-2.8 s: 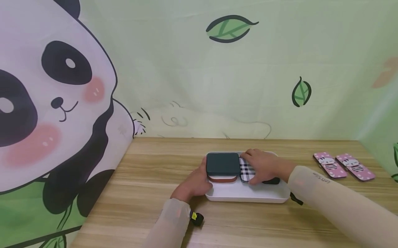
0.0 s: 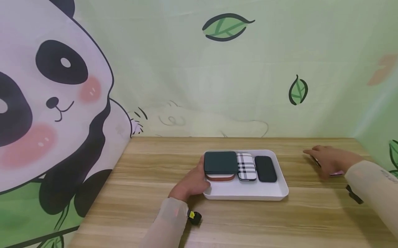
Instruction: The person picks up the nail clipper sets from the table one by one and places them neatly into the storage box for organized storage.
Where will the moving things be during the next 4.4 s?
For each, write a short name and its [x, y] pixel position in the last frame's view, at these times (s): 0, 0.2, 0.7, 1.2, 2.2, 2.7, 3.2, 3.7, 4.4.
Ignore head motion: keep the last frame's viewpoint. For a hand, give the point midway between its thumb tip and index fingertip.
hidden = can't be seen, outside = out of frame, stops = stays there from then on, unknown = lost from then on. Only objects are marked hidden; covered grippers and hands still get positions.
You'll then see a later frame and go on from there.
pink cartoon nail clipper case: [328, 164] [327, 164] [324, 164] [322, 164] [322, 169] [307, 162] [286, 161] [271, 164] [266, 168]
right hand: [301, 162] [304, 163] [309, 162] [306, 159] [306, 165] [289, 159] [272, 157] [259, 161] [253, 164]

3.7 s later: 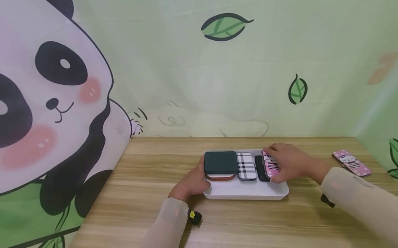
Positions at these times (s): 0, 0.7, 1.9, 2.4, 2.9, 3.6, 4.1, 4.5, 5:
right hand: [258, 160] [253, 163] [252, 165] [257, 161] [286, 150] [321, 152] [328, 154] stops

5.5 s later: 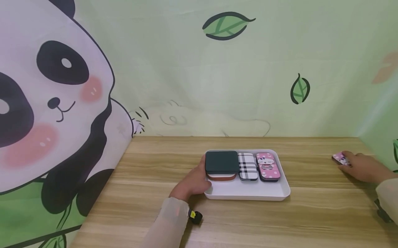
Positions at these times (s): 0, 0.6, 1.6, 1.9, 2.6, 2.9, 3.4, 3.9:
pink cartoon nail clipper case: [347, 162] [312, 154] [260, 162] [255, 164] stops
right hand: [328, 157] [294, 151] [247, 159] [243, 161] stops

